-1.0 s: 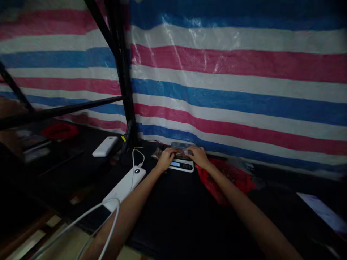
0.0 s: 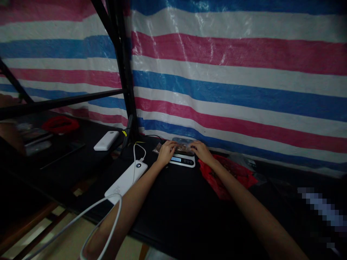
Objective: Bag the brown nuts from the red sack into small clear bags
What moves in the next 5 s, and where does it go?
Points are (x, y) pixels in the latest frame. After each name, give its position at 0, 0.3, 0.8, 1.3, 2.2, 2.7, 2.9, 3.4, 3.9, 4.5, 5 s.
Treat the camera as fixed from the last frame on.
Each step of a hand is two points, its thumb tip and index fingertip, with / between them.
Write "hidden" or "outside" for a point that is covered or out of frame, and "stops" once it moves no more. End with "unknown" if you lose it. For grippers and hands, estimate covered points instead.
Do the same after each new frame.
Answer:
small clear bag filled with nuts: (183, 147) (185, 148) (185, 148) (185, 148) (185, 148) (185, 148) (186, 150) (194, 170) stops
left hand: (174, 147)/(180, 146) (174, 147)/(179, 146) (174, 147)/(178, 147) (174, 147)/(178, 148) (174, 148)/(178, 148) (175, 148)/(179, 149) (180, 145)/(182, 141) (194, 162)/(193, 162) (193, 159)/(191, 160) (190, 158)/(189, 158) (192, 161)/(191, 161)
right hand: (191, 148)/(188, 148) (198, 146)/(196, 146) (210, 148)/(208, 148) (227, 168)/(225, 169) (203, 152)/(203, 150) (196, 148)/(196, 149) (195, 150)/(193, 149) (202, 164)/(199, 164) (205, 162)/(203, 158) (204, 163)/(205, 161) (204, 163)/(207, 161)

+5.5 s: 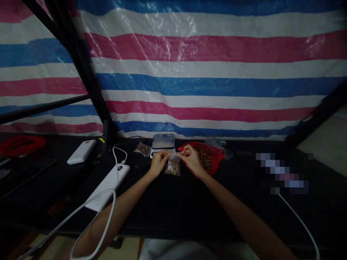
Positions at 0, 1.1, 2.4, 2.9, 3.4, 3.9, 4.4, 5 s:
small clear bag filled with nuts: (173, 165) (176, 169) (172, 164) (172, 166) (172, 166) (172, 166) (163, 154) hidden
left hand: (171, 153)/(172, 156) (175, 158)/(177, 159) (173, 154)/(174, 154) (175, 156)/(175, 157) (173, 156)/(176, 151) (172, 160)/(171, 160) (159, 144)/(159, 149) (133, 138)/(128, 137)
right hand: (178, 154)/(183, 152) (177, 157)/(178, 154) (169, 165)/(169, 165) (170, 166)/(170, 164) (169, 165)/(170, 163) (170, 166)/(170, 164) (173, 159)/(170, 161) (212, 135)/(208, 135)

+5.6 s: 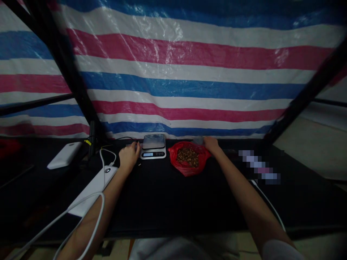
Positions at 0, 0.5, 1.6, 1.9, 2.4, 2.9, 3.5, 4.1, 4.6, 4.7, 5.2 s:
empty small clear bag: (198, 141) (182, 138) (179, 140) (179, 141) (178, 141) (176, 143) (162, 147) (162, 155) (164, 159) stops
left hand: (139, 144)/(135, 146) (140, 146)/(139, 146) (136, 150)/(136, 147) (135, 147)/(136, 145) (141, 150)/(139, 151) (139, 149)/(137, 150) (167, 159)/(164, 160) (163, 159)/(164, 159) (163, 160)/(165, 161) (164, 160)/(165, 160) (165, 162)/(163, 163)
right hand: (206, 141)/(205, 142) (185, 137)/(185, 137) (183, 143)/(181, 142) (182, 144)/(180, 143) (182, 144)/(181, 143) (178, 145)/(178, 144) (165, 156)/(165, 155) (164, 159)/(163, 155) (166, 159)/(163, 159) (166, 159)/(164, 158) (166, 160)/(167, 160)

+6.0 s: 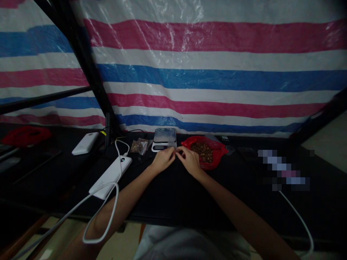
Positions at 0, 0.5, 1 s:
left hand: (175, 155)/(174, 155) (173, 158)/(181, 152) (179, 161)/(180, 147)

